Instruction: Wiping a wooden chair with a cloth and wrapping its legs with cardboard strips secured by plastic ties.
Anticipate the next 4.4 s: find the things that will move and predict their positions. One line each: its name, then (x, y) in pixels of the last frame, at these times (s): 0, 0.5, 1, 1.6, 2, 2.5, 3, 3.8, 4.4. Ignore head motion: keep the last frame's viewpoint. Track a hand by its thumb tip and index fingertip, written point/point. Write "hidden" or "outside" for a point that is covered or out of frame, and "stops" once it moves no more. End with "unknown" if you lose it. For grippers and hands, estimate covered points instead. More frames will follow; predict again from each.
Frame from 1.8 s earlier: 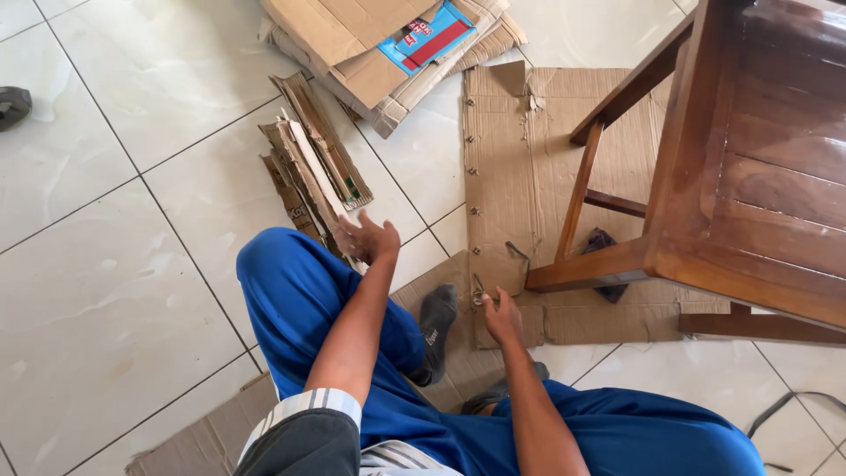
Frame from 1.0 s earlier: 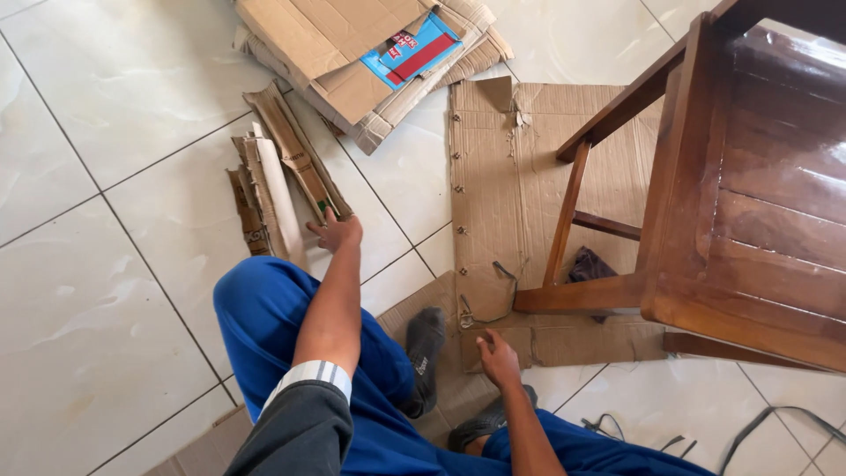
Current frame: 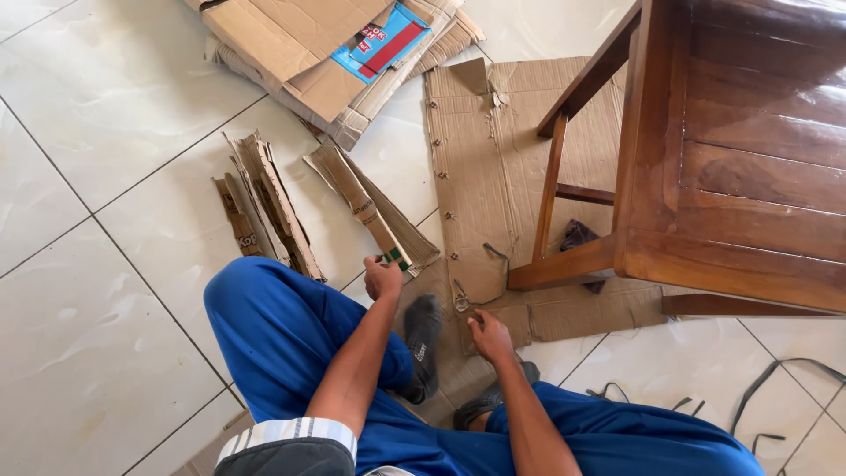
pale corrugated cardboard strip: (386, 209) (386, 209) (378, 200) (388, 207) (389, 190) (530, 278) (582, 288) (586, 276) (590, 260)
brown cardboard strip with green print: (365, 212) (346, 203) stops
left hand: (389, 263)/(380, 260) (376, 261)/(358, 241) (404, 265)/(410, 254) (415, 248)/(414, 247) (414, 226)/(417, 221) (536, 250)/(541, 239) (580, 263)/(583, 250) (604, 287)/(603, 265) (604, 292)/(606, 275)
right hand: (469, 322)/(474, 312) (470, 322)/(474, 314) (469, 321)/(472, 315) (468, 321)/(472, 313) (470, 320)/(473, 312) (531, 296)/(541, 267) (580, 297)/(590, 298) (553, 292)/(584, 282) (480, 320)/(483, 314)

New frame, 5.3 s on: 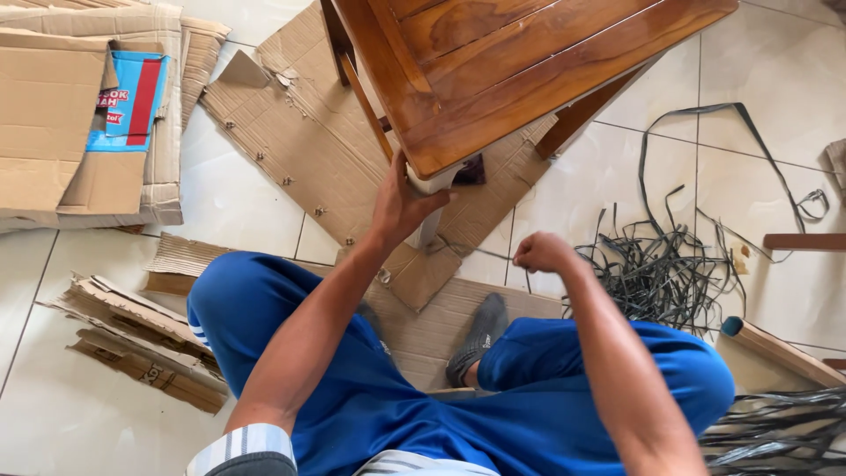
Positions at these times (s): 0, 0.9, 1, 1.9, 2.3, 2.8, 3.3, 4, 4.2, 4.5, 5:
black plastic tie: (509, 259) (495, 203) (487, 214) (450, 210) (430, 206) (444, 231) (447, 221) (438, 231) stops
left hand: (461, 196)/(414, 140) (463, 233)/(455, 212) (477, 243)/(462, 211) (427, 204)/(425, 203) (367, 193)/(358, 186) (446, 241)/(451, 225) (444, 231)/(441, 226) (442, 239)/(439, 234) stops
right hand: (520, 265)/(518, 265) (516, 210)/(511, 207) (503, 215)/(500, 213) (478, 219)/(480, 225) (490, 208)/(493, 214) (461, 236)/(462, 237) (472, 210)/(479, 226) (456, 233)/(448, 213) (452, 246)/(441, 223) (455, 237)/(456, 231) (459, 226)/(469, 249)

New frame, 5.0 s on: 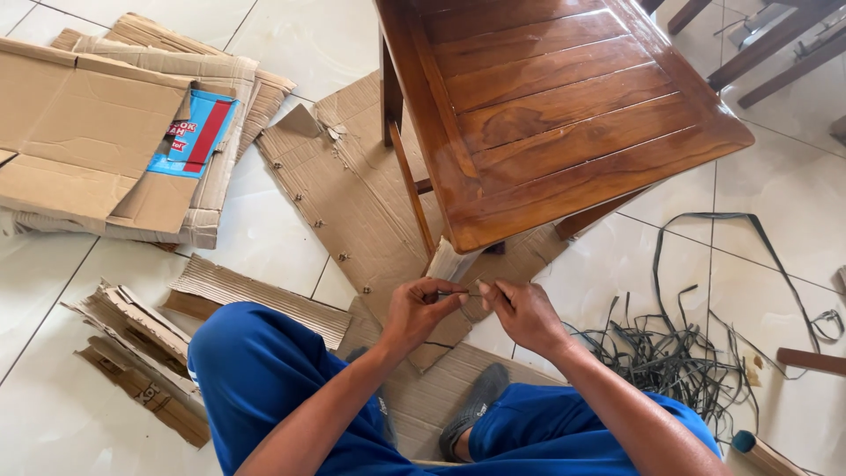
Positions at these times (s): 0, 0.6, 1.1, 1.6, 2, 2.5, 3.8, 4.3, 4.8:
black plastic tie: (469, 294) (459, 302) (464, 307) (464, 300) (457, 303) (466, 307) (462, 262) (466, 271) (520, 234)
left hand: (466, 301)/(463, 292) (466, 307)/(463, 303) (467, 308)/(466, 307) (470, 309)/(467, 298) (468, 306)/(465, 302) (473, 306)/(469, 303) (455, 266)/(438, 220) stops
right hand: (484, 288)/(491, 311) (469, 314)/(457, 293) (471, 317)/(470, 304) (478, 302)/(482, 308) (475, 303)/(471, 288) (469, 316)/(465, 287) (471, 261)/(477, 253) (485, 272)/(489, 272) (552, 232)/(557, 238)

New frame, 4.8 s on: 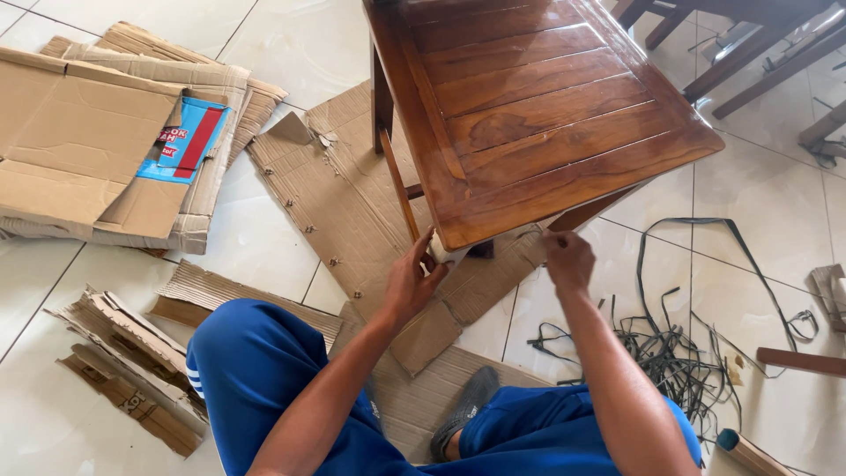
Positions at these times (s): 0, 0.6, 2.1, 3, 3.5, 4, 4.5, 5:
black plastic tie: (509, 238) (438, 262) (418, 285) (437, 264) stops
left hand: (447, 268)/(433, 229) (444, 271)/(431, 225) (419, 261)/(423, 266) (432, 257)/(434, 262) (441, 263)/(439, 268) (444, 268)/(443, 273) (449, 272)/(445, 280) (440, 278)/(444, 275)
right hand: (540, 236)/(544, 242) (435, 264)/(453, 258) (427, 258)/(451, 243) (481, 252)/(476, 254) (468, 265)/(464, 271) (447, 285)/(445, 288) (444, 292)/(443, 294) (434, 263)/(438, 266)

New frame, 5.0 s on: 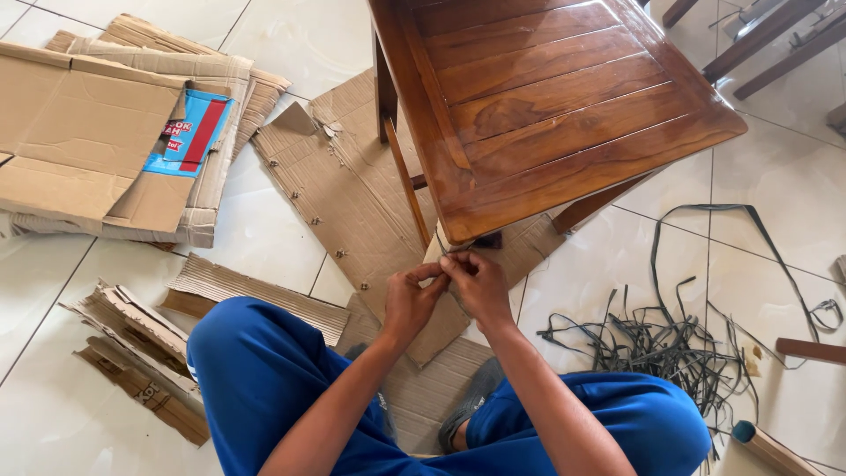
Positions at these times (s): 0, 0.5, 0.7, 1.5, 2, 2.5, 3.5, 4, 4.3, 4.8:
black plastic tie: (446, 262) (450, 266) (450, 263) (448, 265) (450, 273) (453, 279) stops
right hand: (442, 260)/(446, 263) (457, 260)/(456, 271) (460, 260)/(457, 267) (459, 270)/(455, 284) (464, 279)/(451, 300) (449, 295)/(465, 275) (456, 294)/(470, 282) (465, 291)/(453, 301) (467, 292)/(460, 295) (448, 298)/(456, 284)

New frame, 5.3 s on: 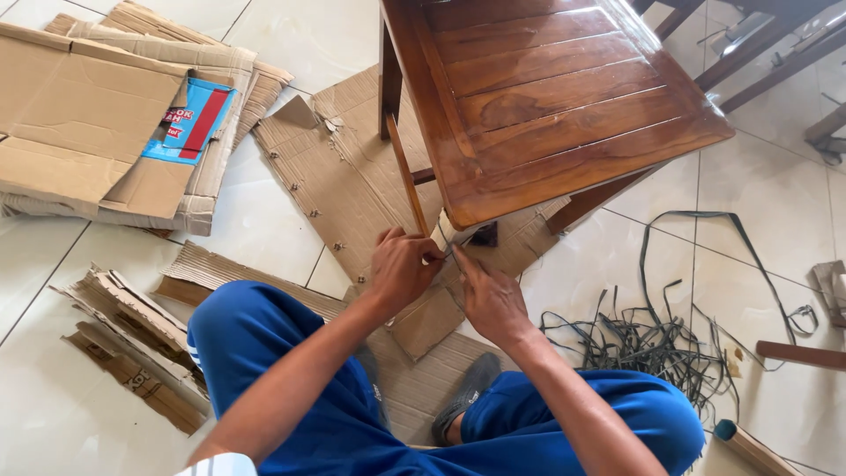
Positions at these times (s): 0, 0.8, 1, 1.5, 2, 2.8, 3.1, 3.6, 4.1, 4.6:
right hand: (466, 278)/(451, 249) (466, 279)/(446, 259) (467, 281)/(446, 257) (464, 277)/(445, 259) (454, 274)/(446, 261) (454, 267)/(449, 262) (455, 267)/(449, 262) (457, 259)/(461, 260) (454, 260)/(447, 256) (449, 258)/(446, 257)

